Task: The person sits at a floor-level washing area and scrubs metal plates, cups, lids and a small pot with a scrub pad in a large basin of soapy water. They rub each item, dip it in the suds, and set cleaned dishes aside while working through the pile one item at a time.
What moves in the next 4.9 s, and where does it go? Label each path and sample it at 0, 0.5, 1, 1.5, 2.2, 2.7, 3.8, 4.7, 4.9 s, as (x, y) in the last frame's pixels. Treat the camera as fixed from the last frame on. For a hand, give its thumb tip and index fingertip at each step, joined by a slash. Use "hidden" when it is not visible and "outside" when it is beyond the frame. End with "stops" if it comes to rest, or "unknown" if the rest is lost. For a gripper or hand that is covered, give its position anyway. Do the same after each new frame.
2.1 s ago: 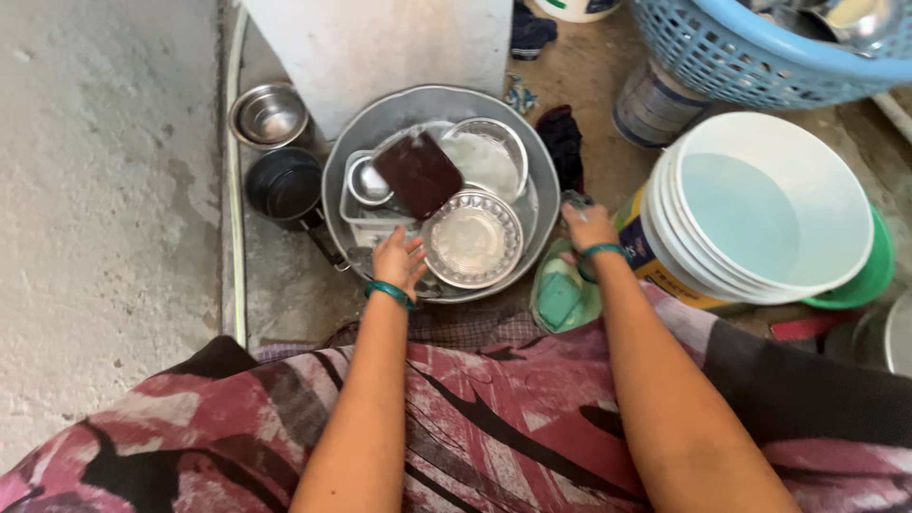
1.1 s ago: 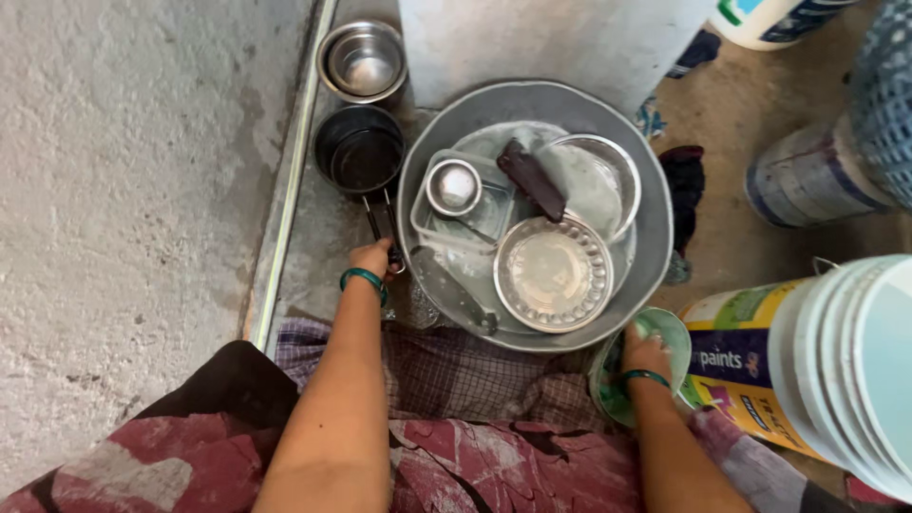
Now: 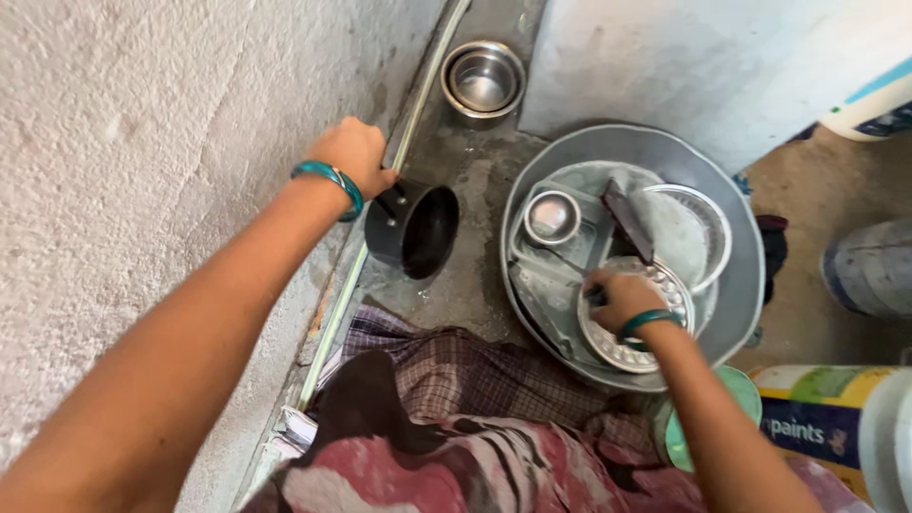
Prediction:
black saucepan with long handle: (413, 228) (422, 196) (425, 184) (424, 187) (418, 187) (425, 189) stops
grey-green scrub pad: (596, 295) (558, 287) hidden hidden hidden (439, 184) hidden hidden hidden
left hand: (393, 177)/(368, 158) (417, 172)/(396, 142) (418, 154)/(417, 127) (415, 152)/(419, 148) (409, 154)/(407, 150) (412, 160)/(415, 154) (430, 157)/(435, 154) (417, 156)/(421, 152) (413, 162)/(420, 155)
right hand: (597, 312)/(592, 290) (562, 281)/(554, 265) (391, 222)/(395, 197) (399, 243)/(395, 218) (418, 254)/(407, 211) (434, 226)/(421, 195) (406, 271)/(402, 247) (426, 263)/(422, 240) (437, 258)/(426, 229)

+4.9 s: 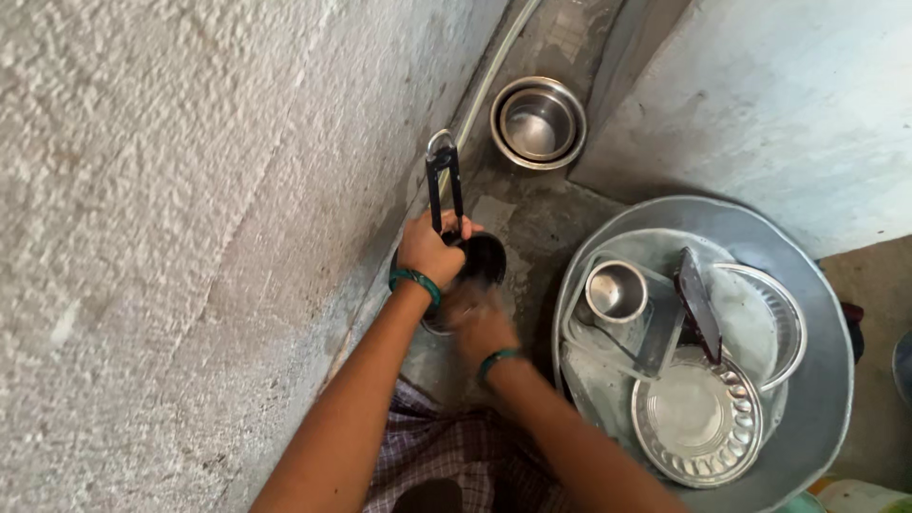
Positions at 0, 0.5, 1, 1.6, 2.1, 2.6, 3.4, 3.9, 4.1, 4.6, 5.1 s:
black saucepan with long handle: (466, 274) (465, 280) (469, 275) (467, 277) (463, 275) (469, 282) (451, 283) (445, 290) (459, 289) (443, 310) (471, 306)
grey-green scrub pad: hidden (473, 283) (475, 280) (477, 276) (480, 265) hidden hidden (465, 263) (460, 270) (449, 285) (439, 300)
left hand: (452, 243)/(462, 237) (455, 236)/(461, 232) (459, 241)/(467, 237) (459, 243)/(465, 238) (453, 244)/(461, 238) (454, 252)/(467, 229) (438, 248)/(459, 229) (439, 257)/(463, 237) (456, 262)/(482, 249) (500, 306)/(499, 311) (402, 308)/(395, 288)
right hand: (463, 333)/(451, 296) (491, 308)/(503, 262) (425, 340)/(425, 302) (470, 321)/(454, 288) (469, 316)/(453, 282) (427, 334)/(432, 328) (468, 325)/(456, 302) (458, 319)/(447, 294) (449, 332)/(443, 315) (410, 350)/(414, 324) (413, 320)/(425, 325)

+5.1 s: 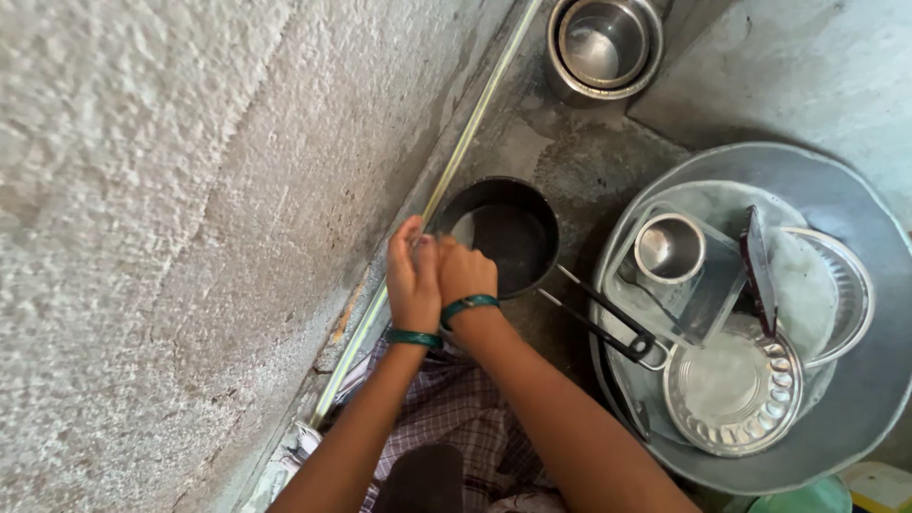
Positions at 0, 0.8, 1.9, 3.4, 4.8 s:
black saucepan with long handle: (497, 238) (496, 209) (484, 243) (480, 248) (485, 254)
grey-green scrub pad: (460, 231) (498, 201) hidden (498, 223) (478, 263)
left hand: (423, 233)/(416, 212) (478, 178)/(500, 148) (472, 208)/(513, 193) (472, 208)/(514, 193) (477, 221)/(497, 201)
right hand: (432, 249)/(443, 256) (478, 184)/(434, 181) (448, 331)/(435, 290) (478, 293)/(478, 260) (481, 303)/(471, 290)

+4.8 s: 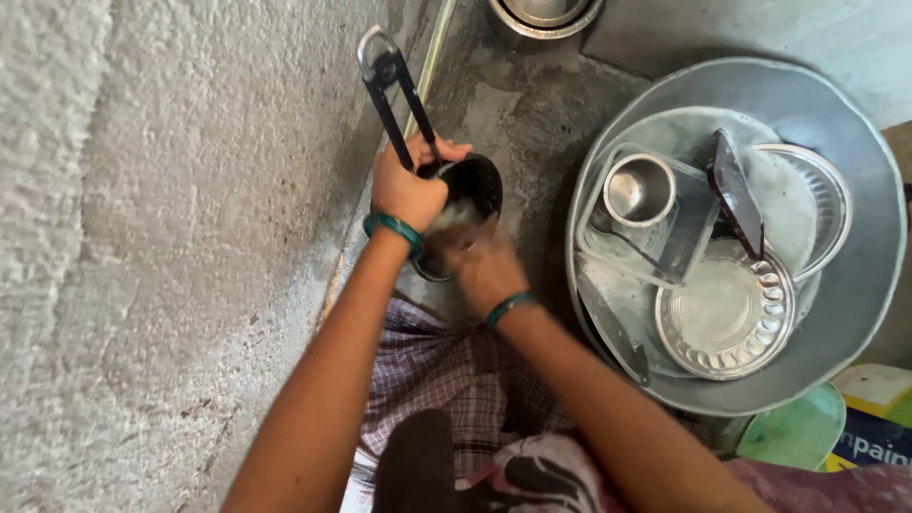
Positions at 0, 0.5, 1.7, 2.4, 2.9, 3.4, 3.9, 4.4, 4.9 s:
grey-green scrub pad: (455, 224) (452, 238) (438, 170) (444, 194) (443, 196) (439, 196) (440, 195) (438, 199) (443, 186)
left hand: (441, 179)/(457, 155) (429, 166)/(443, 150) (417, 165)/(441, 139) (413, 162)/(437, 136) (421, 162)/(436, 143) stops
right hand: (463, 262)/(452, 251) (453, 246)/(452, 226) (435, 221)/(432, 171) (405, 226)/(397, 196) (420, 238)/(405, 197) (430, 231)/(422, 198) (429, 219)/(448, 170) (425, 217)/(429, 203) (414, 191)/(446, 156)

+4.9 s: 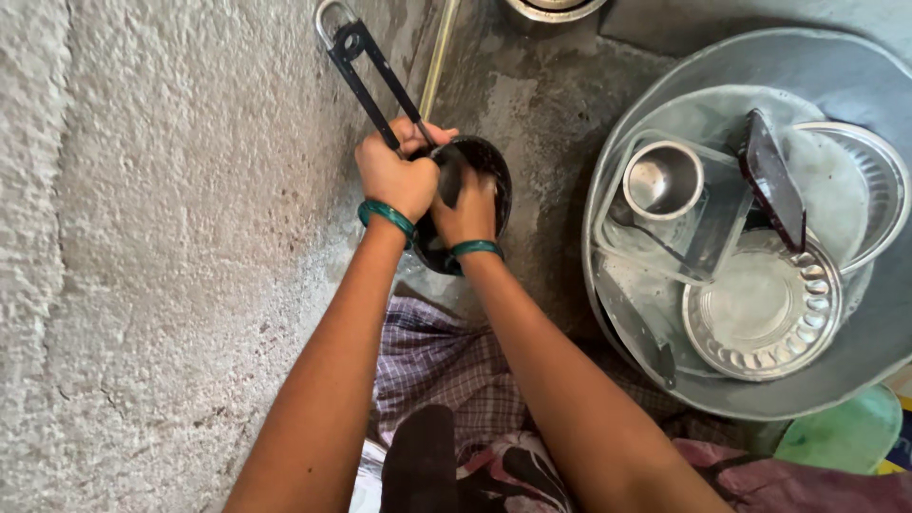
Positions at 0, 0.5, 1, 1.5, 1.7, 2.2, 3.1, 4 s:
black saucepan with long handle: (460, 202) (458, 205) (460, 203) (459, 208) (463, 207) (464, 202) (482, 238) (485, 241)
grey-green scrub pad: (452, 181) (451, 184) (460, 190) (448, 168) (454, 199) (459, 176) (529, 176) (502, 212)
left hand: (426, 154)/(440, 138) (420, 163)/(436, 147) (421, 164)/(436, 150) (429, 166)/(435, 155) (426, 173)/(436, 158) (428, 166)/(443, 152) (492, 206)/(458, 183) (473, 183)/(463, 207)
right hand: (422, 187)/(454, 150) (429, 197)/(435, 186) (426, 208)/(430, 200) (438, 199)/(429, 186) (441, 219)/(445, 210) (429, 208)/(425, 199) (529, 165)/(525, 153) (459, 300)/(492, 212)

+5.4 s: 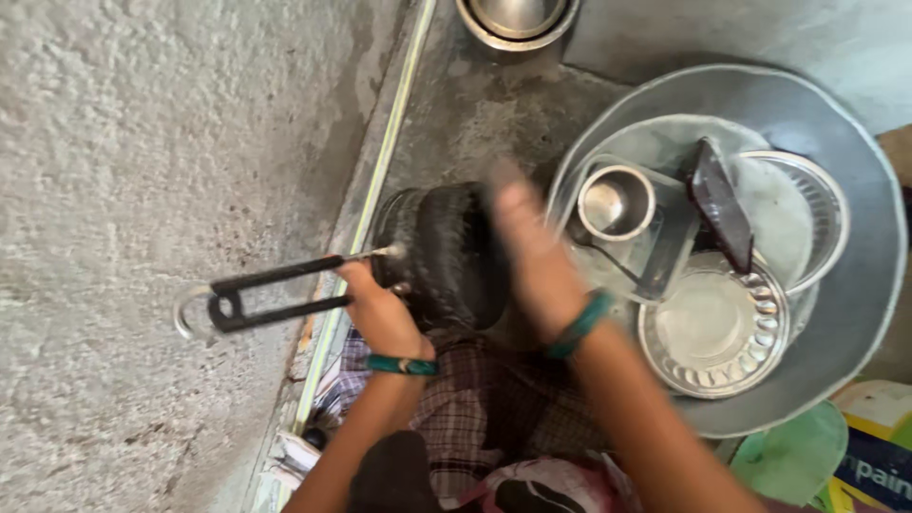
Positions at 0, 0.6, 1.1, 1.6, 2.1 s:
black saucepan with long handle: (442, 258) (440, 260) (423, 254) (631, 342) outside
grey-green scrub pad: (496, 192) (474, 239) (454, 231) (825, 309) outside
left hand: (338, 264)/(382, 251) (391, 234)/(409, 249) (379, 223)/(404, 234) (712, 208)/(552, 286) unknown
right hand: (513, 194)/(499, 167) (476, 245)/(472, 215) (468, 259)/(472, 217) outside/(820, 128) unknown

